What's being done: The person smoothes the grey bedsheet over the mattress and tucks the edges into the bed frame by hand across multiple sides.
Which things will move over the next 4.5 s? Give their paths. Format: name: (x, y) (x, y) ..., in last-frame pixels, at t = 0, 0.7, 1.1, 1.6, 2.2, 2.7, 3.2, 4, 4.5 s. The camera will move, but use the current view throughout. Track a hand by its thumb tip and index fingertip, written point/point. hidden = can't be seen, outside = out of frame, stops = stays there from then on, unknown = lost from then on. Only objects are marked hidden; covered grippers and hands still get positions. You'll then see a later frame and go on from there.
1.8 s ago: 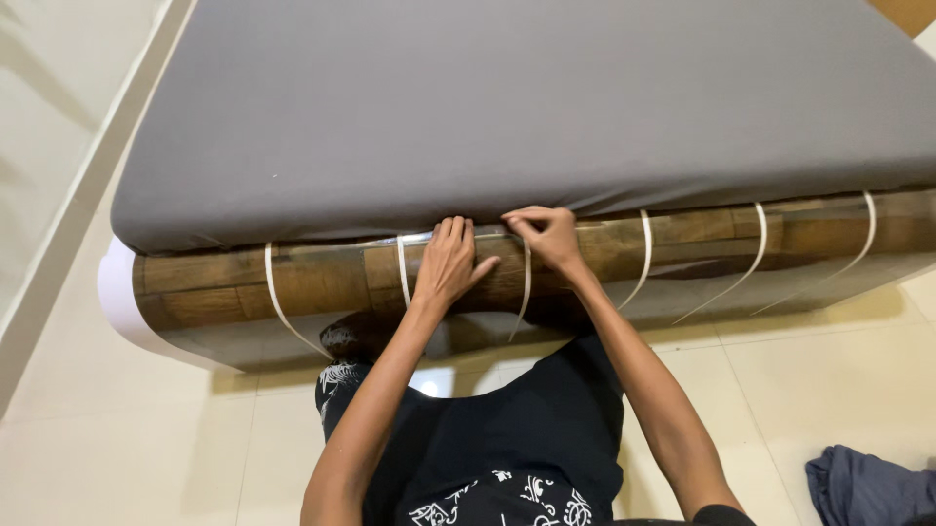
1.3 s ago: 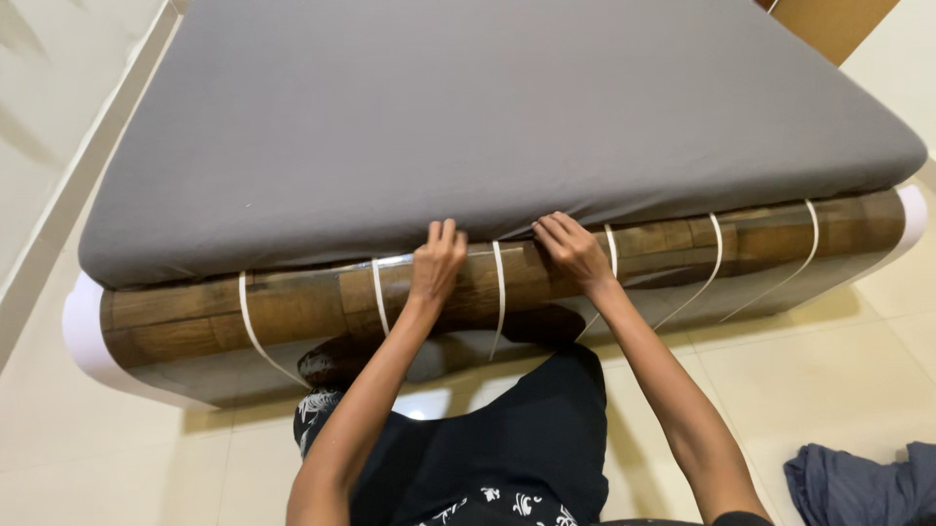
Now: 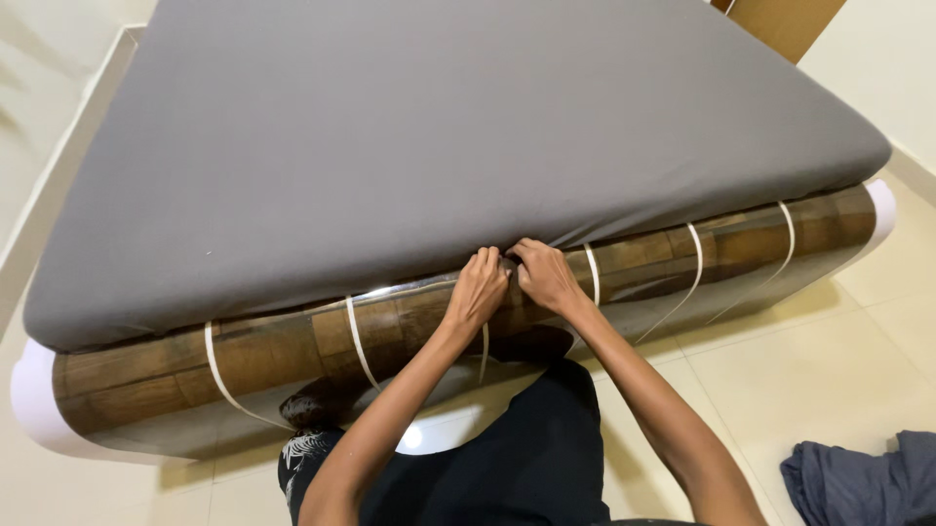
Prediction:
grey bedsheet: (436, 114) (425, 100) (423, 102) (413, 114) (410, 112) (400, 106) (393, 107) (398, 99) (388, 95)
left hand: (504, 273)/(492, 270) (501, 273)/(506, 252) (506, 281)/(503, 267) (527, 282)/(523, 258) (563, 269)/(539, 253) (561, 267)/(545, 238) (568, 283)/(546, 250) (556, 279)/(537, 243) (556, 264)/(556, 234)
right hand: (523, 262)/(511, 252) (547, 263)/(546, 247) (570, 246)/(561, 231) (568, 258)/(560, 246) (562, 224)/(568, 236) (568, 252)/(563, 238) (561, 247)/(564, 235) (593, 238)/(592, 229) (609, 227)/(606, 212)

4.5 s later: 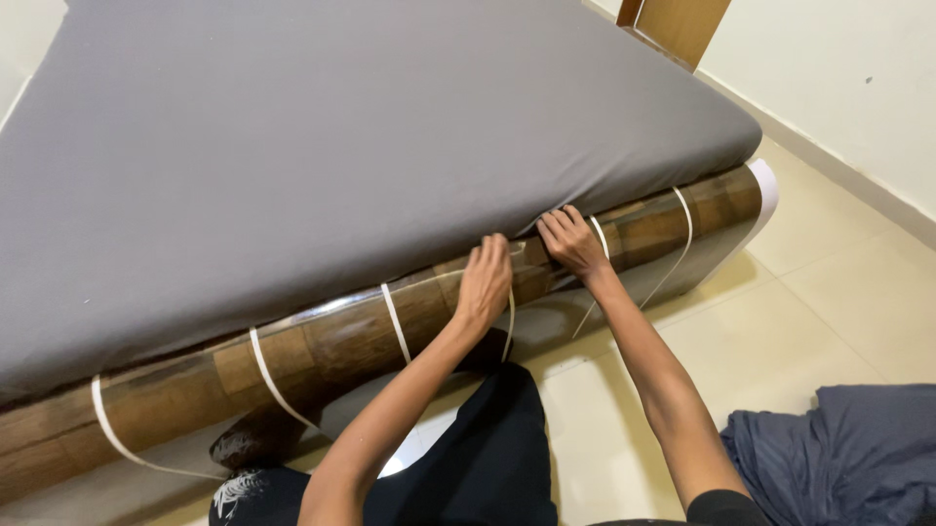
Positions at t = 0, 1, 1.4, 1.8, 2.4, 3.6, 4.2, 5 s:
grey bedsheet: (329, 110) (317, 119) (316, 119) (314, 113) (336, 82) (319, 108) (342, 98) (371, 84)
left hand: (498, 269)/(496, 240) (548, 252)/(533, 220) (557, 279)/(535, 232) (557, 281)/(540, 222) (559, 270)/(543, 231) (576, 245)/(566, 234) (582, 251)/(573, 228) (599, 233)/(610, 206)
right hand: (547, 233)/(544, 219) (554, 242)/(549, 216) (557, 236)/(550, 222) (559, 243)/(551, 221) (602, 211)/(606, 200) (588, 208)/(589, 209) (604, 233)/(591, 217) (634, 204)/(635, 190)

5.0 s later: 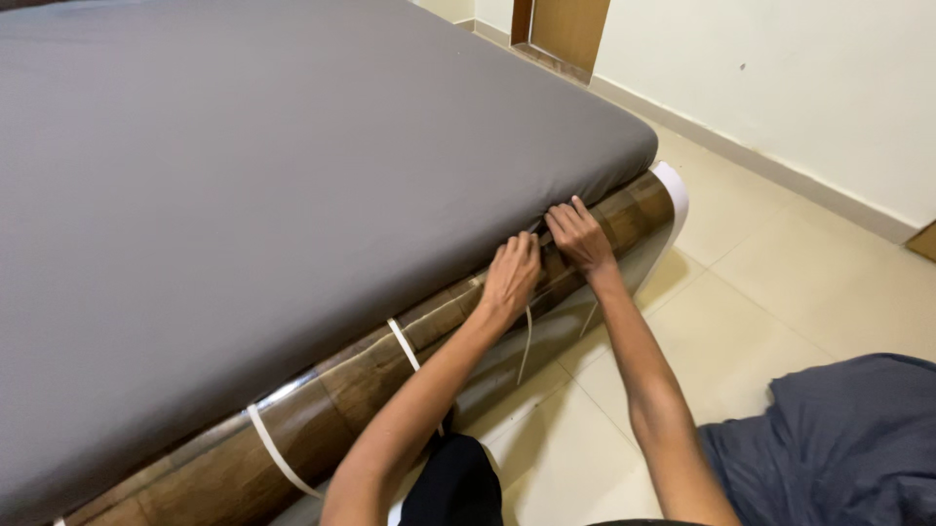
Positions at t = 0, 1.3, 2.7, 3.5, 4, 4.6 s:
grey bedsheet: (234, 161) (281, 159) (310, 136) (353, 121) (340, 120) (361, 131)
left hand: (527, 266)/(530, 235) (555, 269)/(541, 236) (599, 249)/(581, 207) (609, 267)/(581, 221) (607, 251)/(597, 199) (608, 229)/(602, 204)
right hand: (554, 227)/(551, 213) (571, 226)/(551, 209) (593, 208)/(586, 193) (631, 203)/(629, 190) (617, 191)/(615, 181) (618, 194)/(611, 186)

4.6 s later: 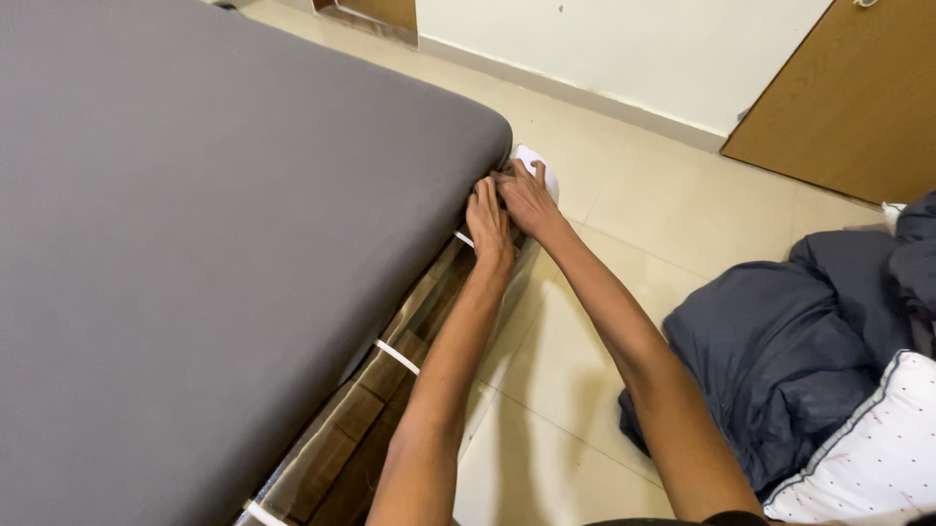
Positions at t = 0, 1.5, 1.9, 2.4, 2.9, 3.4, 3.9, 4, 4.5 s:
grey bedsheet: (154, 183) (112, 198) (96, 182) (18, 216) outside outside outside outside outside
left hand: (499, 232)/(488, 204) (536, 277)/(499, 218) (517, 325)/(502, 281) outside outside outside outside outside outside
right hand: (502, 193)/(493, 184) (503, 196)/(511, 194) (523, 217)/(511, 194) (514, 227)/(505, 198) (517, 239)/(499, 202) (435, 386)/(419, 356) outside outside outside

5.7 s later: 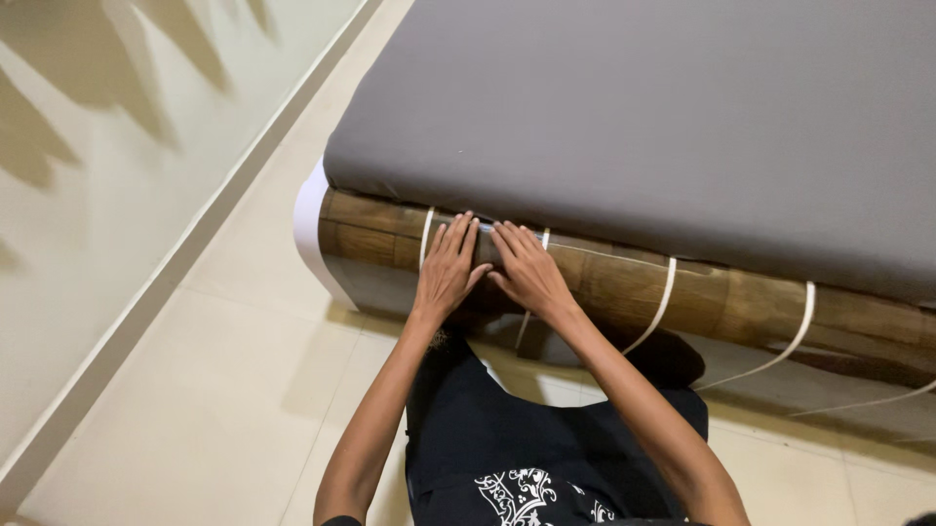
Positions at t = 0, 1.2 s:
grey bedsheet: (687, 85) (652, 122)
left hand: (489, 268)/(475, 219) (477, 317)/(478, 251)
right hand: (495, 272)/(495, 232) (488, 320)/(492, 263)

